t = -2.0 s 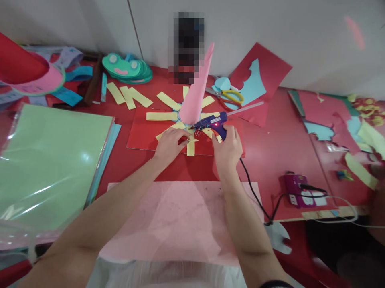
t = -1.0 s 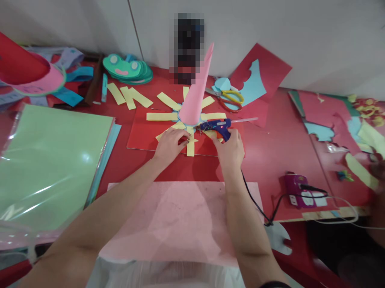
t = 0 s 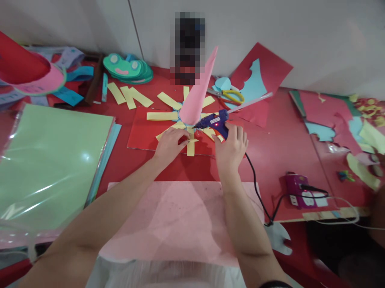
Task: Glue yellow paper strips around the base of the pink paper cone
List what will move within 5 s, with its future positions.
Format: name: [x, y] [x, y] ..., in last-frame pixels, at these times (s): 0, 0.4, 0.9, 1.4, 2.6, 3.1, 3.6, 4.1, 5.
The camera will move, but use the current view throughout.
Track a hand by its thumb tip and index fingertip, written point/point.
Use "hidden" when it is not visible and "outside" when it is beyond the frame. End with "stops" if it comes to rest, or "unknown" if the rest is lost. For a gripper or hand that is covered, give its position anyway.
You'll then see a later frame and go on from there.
blue hot glue gun: [216, 121] [222, 122] [237, 115] stops
left hand: [186, 140]/[189, 139] [187, 141]/[188, 137] [193, 143]/[195, 130] [193, 146]/[195, 132] [190, 139]/[188, 124] [190, 142]/[188, 128] [192, 142]/[190, 126] [191, 143]/[193, 127] [194, 144]/[195, 129]
right hand: [218, 135]/[222, 124] [219, 133]/[225, 127] [229, 126]/[233, 125] [228, 126]/[231, 127] stops

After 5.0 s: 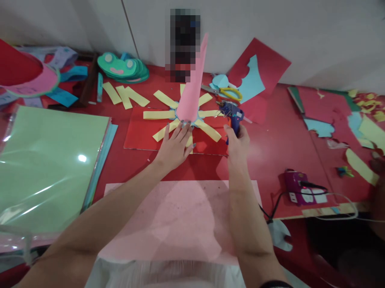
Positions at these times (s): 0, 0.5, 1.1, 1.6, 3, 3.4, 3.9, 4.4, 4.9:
blue hot glue gun: [232, 112] [232, 112] [231, 113] [231, 113] [223, 121] stops
pink paper cone with yellow strips: [190, 100] [190, 100] [190, 101] [191, 101] [199, 104] stops
left hand: [192, 144]/[192, 128] [191, 142]/[191, 128] [189, 142]/[190, 129] [191, 141]/[189, 127] [188, 139]/[192, 127] [180, 133]/[184, 122] [169, 124]/[162, 107] [175, 127]/[172, 106] [187, 141]/[189, 126]
right hand: [225, 124]/[228, 125] [225, 124]/[228, 127] [224, 124]/[228, 128] [224, 125]/[228, 127] [219, 129]/[224, 130] stops

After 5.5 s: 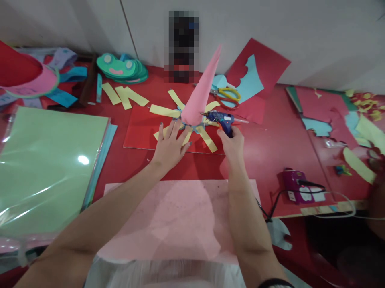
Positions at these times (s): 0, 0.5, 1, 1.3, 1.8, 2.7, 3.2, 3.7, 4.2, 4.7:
blue hot glue gun: [222, 120] [236, 112] [215, 120] [216, 119] [215, 118] [219, 121] [221, 122] [219, 122] [221, 121] [218, 122]
pink paper cone with yellow strips: [197, 104] [198, 104] [199, 105] [200, 104] [195, 106] [190, 101] stops
left hand: [188, 141]/[189, 127] [182, 134]/[180, 123] [183, 136]/[184, 124] [181, 137]/[189, 128] [186, 141]/[188, 130] [185, 137]/[181, 121] [185, 138]/[185, 133] [173, 135]/[181, 132] [182, 135]/[184, 132] [183, 136]/[185, 125]
right hand: [218, 129]/[222, 129] [229, 123]/[230, 125] [208, 129]/[216, 128] [209, 128]/[216, 126] [209, 127]/[216, 124] unknown

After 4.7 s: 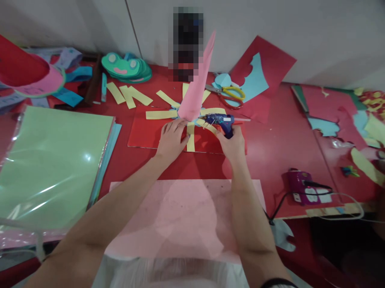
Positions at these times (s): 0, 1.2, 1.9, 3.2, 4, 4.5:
blue hot glue gun: [222, 121] [217, 123] [217, 118] [218, 118] [231, 120] [230, 119]
left hand: [186, 135]/[188, 124] [186, 137]/[192, 135] [188, 137]/[192, 136] [188, 137]/[192, 135] [188, 135]/[189, 121] [192, 142]/[194, 127]
right hand: [215, 130]/[225, 130] [212, 132]/[222, 127] [215, 128]/[223, 120] [220, 128]/[223, 119] [226, 126]/[230, 129] [225, 126]/[229, 130]

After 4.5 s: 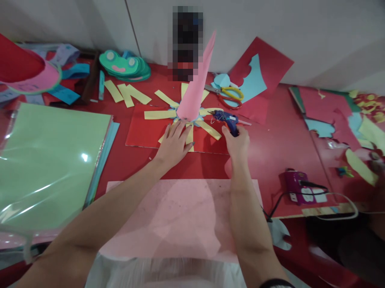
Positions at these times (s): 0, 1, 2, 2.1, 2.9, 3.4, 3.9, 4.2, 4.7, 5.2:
blue hot glue gun: [228, 119] [219, 122] [215, 124] [218, 124] [259, 108] [249, 109] [226, 111] [222, 112] [227, 110] [225, 111]
left hand: [190, 141]/[192, 127] [187, 137]/[188, 126] stops
right hand: [223, 127]/[227, 130] [221, 128]/[221, 128] [218, 129]/[219, 131] [221, 128]/[221, 131] [260, 119]/[247, 123] [241, 121]/[227, 124] [223, 120]/[216, 130] [220, 122]/[213, 134] [223, 121]/[217, 133] [222, 121]/[218, 134]

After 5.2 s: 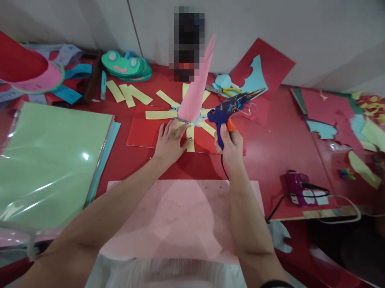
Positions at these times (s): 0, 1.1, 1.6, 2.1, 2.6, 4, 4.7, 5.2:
blue hot glue gun: [226, 112] [221, 113] [222, 112] [223, 112] [225, 111] [215, 120] [212, 122] [211, 122]
left hand: [188, 137]/[187, 125] [188, 138]/[182, 119] [188, 138]/[185, 124] [189, 138]/[186, 125] unknown
right hand: [222, 122]/[219, 134] [217, 125]/[212, 133] [219, 126]/[215, 131] [220, 125]/[216, 130] [222, 126]/[219, 131] [215, 132]/[220, 130] [211, 134]/[215, 133] [211, 135]/[215, 132]

